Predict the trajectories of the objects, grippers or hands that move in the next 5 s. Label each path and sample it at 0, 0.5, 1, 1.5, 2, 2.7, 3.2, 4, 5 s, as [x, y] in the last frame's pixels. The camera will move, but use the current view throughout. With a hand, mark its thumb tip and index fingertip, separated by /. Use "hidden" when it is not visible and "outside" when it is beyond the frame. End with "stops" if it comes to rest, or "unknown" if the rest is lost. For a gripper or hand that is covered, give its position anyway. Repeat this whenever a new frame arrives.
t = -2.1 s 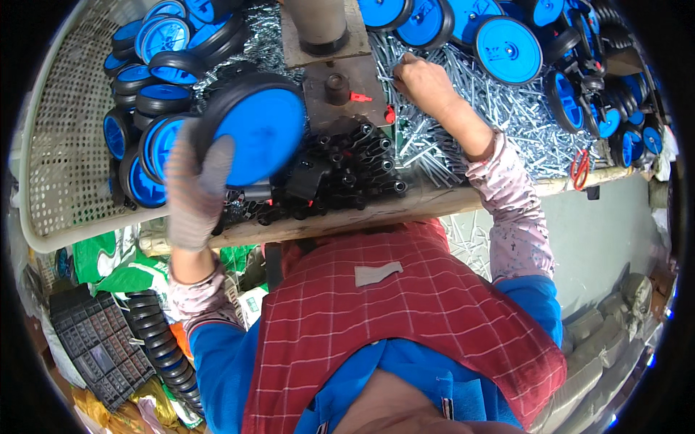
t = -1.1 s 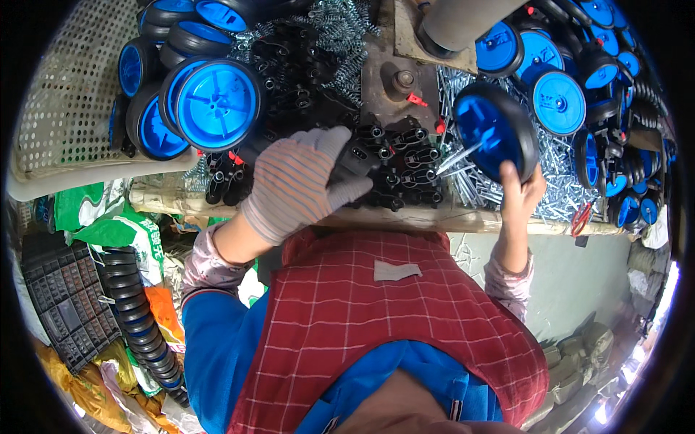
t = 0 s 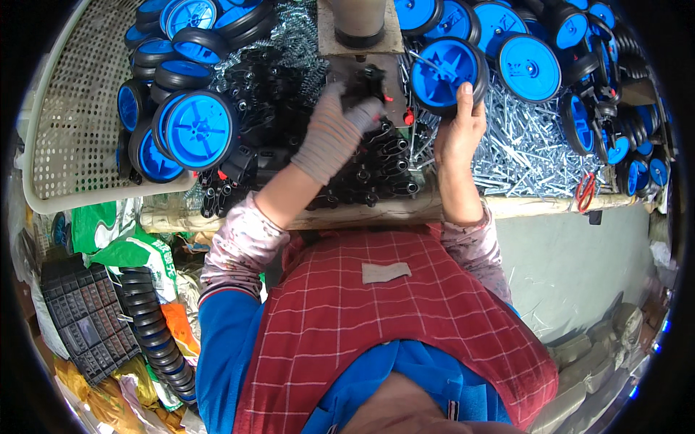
blue wheel with black tire: [447, 76] [424, 73] [402, 79] hidden hidden hidden hidden hidden hidden
blue wheel with black tire: [200, 130] [200, 130] [200, 130] [200, 128] [223, 125] [364, 145] [445, 91] [422, 77] hidden
silver axle pin: [425, 62] [391, 69] hidden hidden hidden hidden hidden hidden hidden
silver axle pin: hidden hidden hidden hidden [407, 87] [382, 144] [429, 87] [390, 72] hidden
left hand: [381, 106]/[374, 93] [366, 83]/[365, 82] [377, 85]/[369, 80] [208, 168]/[202, 146] [211, 150]/[184, 125] [331, 132]/[364, 128] [320, 129]/[303, 102] [377, 83]/[366, 80] [203, 47]/[188, 25]
right hand: [467, 86]/[462, 76] [417, 86]/[434, 70] [382, 96]/[413, 64] [564, 21]/[535, 6] [408, 78]/[416, 71] [402, 215]/[381, 137] [473, 103]/[464, 92] [422, 86]/[425, 80] [435, 65]/[430, 57]

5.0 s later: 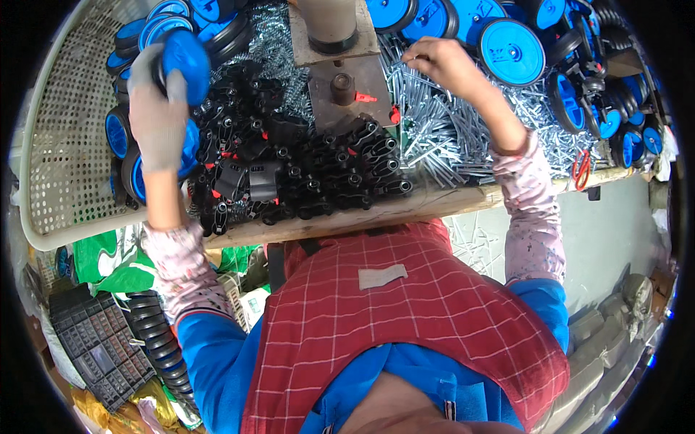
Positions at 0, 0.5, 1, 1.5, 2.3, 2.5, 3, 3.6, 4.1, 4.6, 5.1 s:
blue wheel with black tire: [182, 67] [356, 131] [378, 131] [451, 91] [430, 86] [422, 82] [405, 77] [400, 71] hidden hidden hidden
blue wheel with black tire: hidden hidden hidden hidden hidden hidden hidden [221, 14] [188, 17] [246, 102] [315, 146]
silver axle pin: [404, 61] [403, 86] [422, 88] [437, 91] [417, 86] [402, 79] [370, 74] [339, 78] hidden hidden hidden
black plastic wheel bracket: hidden hidden hidden hidden [250, 50] [330, 94] [341, 90] [357, 90] hidden hidden hidden
left hand: [178, 72]/[161, 52] [317, 128]/[321, 114] [328, 150]/[321, 111] [242, 65]/[245, 54] [259, 76]/[252, 51] [328, 105]/[325, 84] [340, 71]/[336, 79] [235, 5]/[211, 7] [199, 19]/[171, 25] [213, 112]/[212, 97] [284, 147]/[305, 125]
right hand: [413, 59]/[407, 51] [412, 71]/[406, 51] [403, 183]/[382, 123] [475, 101]/[467, 92] [461, 93]/[447, 83] [452, 87]/[440, 79] [401, 90]/[409, 77] [392, 79]/[407, 59] [413, 57]/[413, 55] [387, 96]/[382, 85] [345, 220]/[292, 147]

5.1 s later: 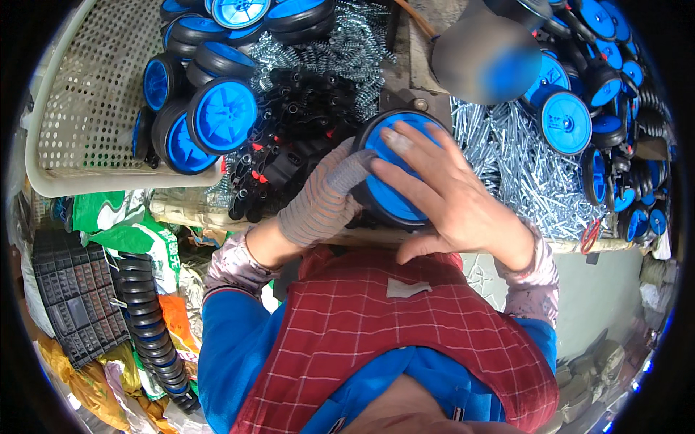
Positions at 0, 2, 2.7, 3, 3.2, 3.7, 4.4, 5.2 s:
blue wheel with black tire: [402, 166] [476, 114] hidden hidden hidden hidden hidden hidden
blue wheel with black tire: [299, 13] [299, 13] [301, 36] [370, 134] [389, 148] [425, 159] [490, 123] [463, 111]
silver axle pin: hidden hidden hidden hidden [469, 104] [472, 104] [476, 105] [439, 102]
black plastic wheel bracket: hidden hidden hidden hidden hidden hidden [447, 150] [416, 102]
left hand: [373, 157]/[389, 140] [360, 58]/[348, 45] [300, 43]/[282, 31] [342, 131]/[343, 109] [368, 144]/[375, 121] [405, 151]/[414, 132] [449, 174]/[434, 139] [439, 114]/[422, 108]
right hand: [406, 242]/[385, 162] [473, 119]/[488, 103] [466, 119]/[464, 119] [472, 114]/[462, 108] [479, 117]/[480, 112] [440, 217]/[433, 135] [510, 136]/[502, 125] [452, 127]/[473, 104]

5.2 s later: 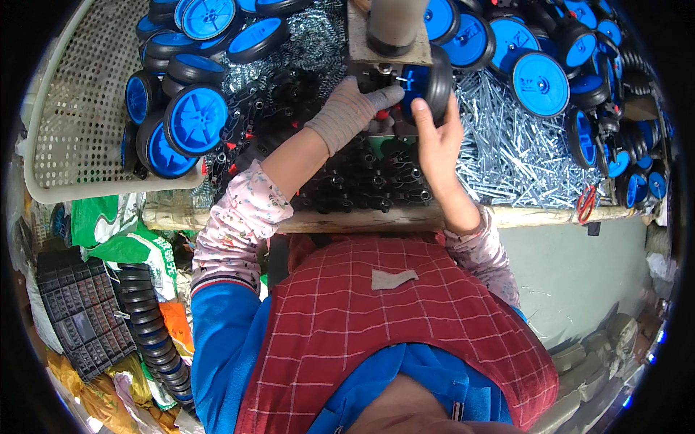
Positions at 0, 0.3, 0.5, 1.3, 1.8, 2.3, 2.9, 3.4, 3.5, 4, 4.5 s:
blue wheel with black tire: [427, 85] [441, 74] [436, 63] hidden hidden hidden hidden hidden hidden hidden hidden
blue wheel with black tire: [256, 39] [256, 39] [259, 35] [388, 129] [398, 128] [488, 108] [467, 96] [419, 93] [426, 89] hidden hidden
blue wheel with black tire: [288, 0] [288, 0] [288, 0] [288, 0] [288, 0] [288, 0] [288, 0] [288, 0] [288, 0] [289, 2] [382, 136]
silver axle pin: hidden hidden hidden [469, 114] [421, 118] [459, 117] [437, 83] hidden hidden hidden hidden
black plastic wheel bracket: [379, 82] [399, 89] [394, 87] hidden hidden hidden hidden hidden hidden hidden hidden
black plastic wheel bracket: hidden hidden hidden hidden hidden [408, 153] [382, 83] [384, 89] [390, 92] hidden hidden
left hand: [401, 91]/[388, 89] [313, 69]/[302, 52] [255, 62]/[246, 46] [355, 124]/[363, 109] [372, 110]/[387, 105] [403, 169]/[397, 147] [392, 94]/[384, 93] [388, 107]/[385, 107] [347, 97]/[352, 93] [286, 17]/[276, 6] [343, 125]/[352, 110]
right hand: [416, 101]/[437, 77] [423, 97]/[448, 70] [430, 78]/[448, 56] [470, 123]/[475, 120] [411, 151]/[411, 90] [498, 124]/[499, 118] [472, 103]/[469, 97] [403, 106]/[434, 72] [406, 108]/[438, 72] [568, 34]/[554, 23] [476, 115]/[478, 100]

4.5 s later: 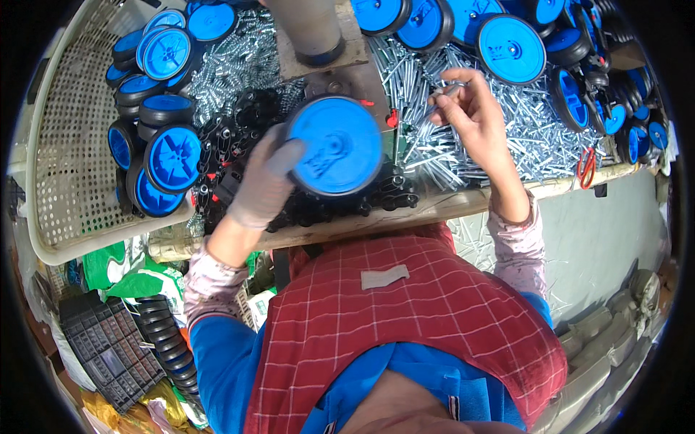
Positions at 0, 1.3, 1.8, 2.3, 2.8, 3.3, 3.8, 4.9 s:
blue wheel with black tire: [335, 146] [425, 80] [368, 88] [382, 59] hidden hidden hidden hidden
blue wheel with black tire: [166, 110] [166, 110] [166, 110] [169, 112] [152, 90] [244, 75] [351, 143] [462, 90]
silver axle pin: [445, 92] [397, 73] hidden hidden hidden hidden hidden hidden
silver axle pin: hidden hidden hidden hidden hidden [416, 113] [384, 128] [450, 87]
black plastic wheel bracket: hidden [402, 192] [402, 192] [402, 192] [402, 192] [402, 192] hidden [392, 144]
left hand: [299, 141]/[311, 121] [350, 105]/[347, 100] [343, 96]/[344, 96] [157, 98]/[137, 103] [166, 91]/[153, 94] [234, 75]/[227, 62] [321, 140]/[339, 116] [394, 172]/[386, 139]
right hand: [441, 98]/[440, 81] [442, 86]/[435, 80] [361, 105]/[386, 60] [376, 77]/[394, 35] outside [425, 134]/[413, 127] [414, 114]/[399, 96] [485, 97]/[477, 89]

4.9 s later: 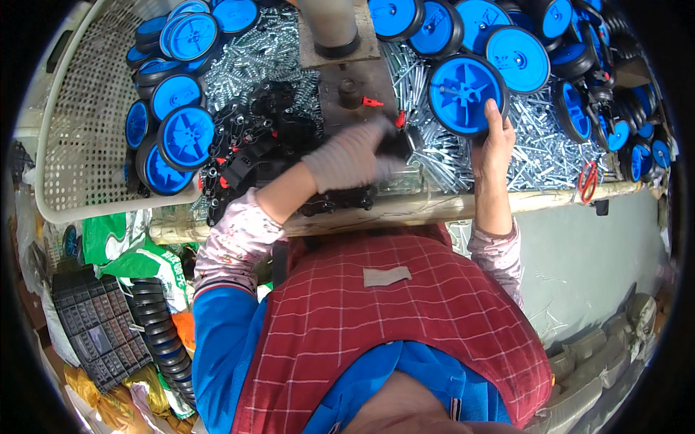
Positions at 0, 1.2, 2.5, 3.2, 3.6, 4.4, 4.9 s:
blue wheel with black tire: [467, 94] [481, 15] hidden hidden hidden hidden hidden
blue wheel with black tire: [187, 137] [189, 133] [354, 131] [442, 96] [419, 90] [433, 95] [433, 95]
black plastic wheel bracket: hidden hidden hidden [277, 87] [300, 64] [250, 111] [282, 154]
left hand: [397, 169]/[392, 137] [187, 169]/[186, 149] [312, 122]/[339, 113] [279, 82]/[266, 67] [316, 73]/[291, 59] [263, 118]/[254, 95] [296, 174]/[277, 140]
right hand: [489, 102]/[482, 96] outside [384, 197]/[362, 123] [478, 102]/[462, 92] [454, 94]/[438, 87] [390, 112]/[377, 94] [344, 79]/[337, 71]

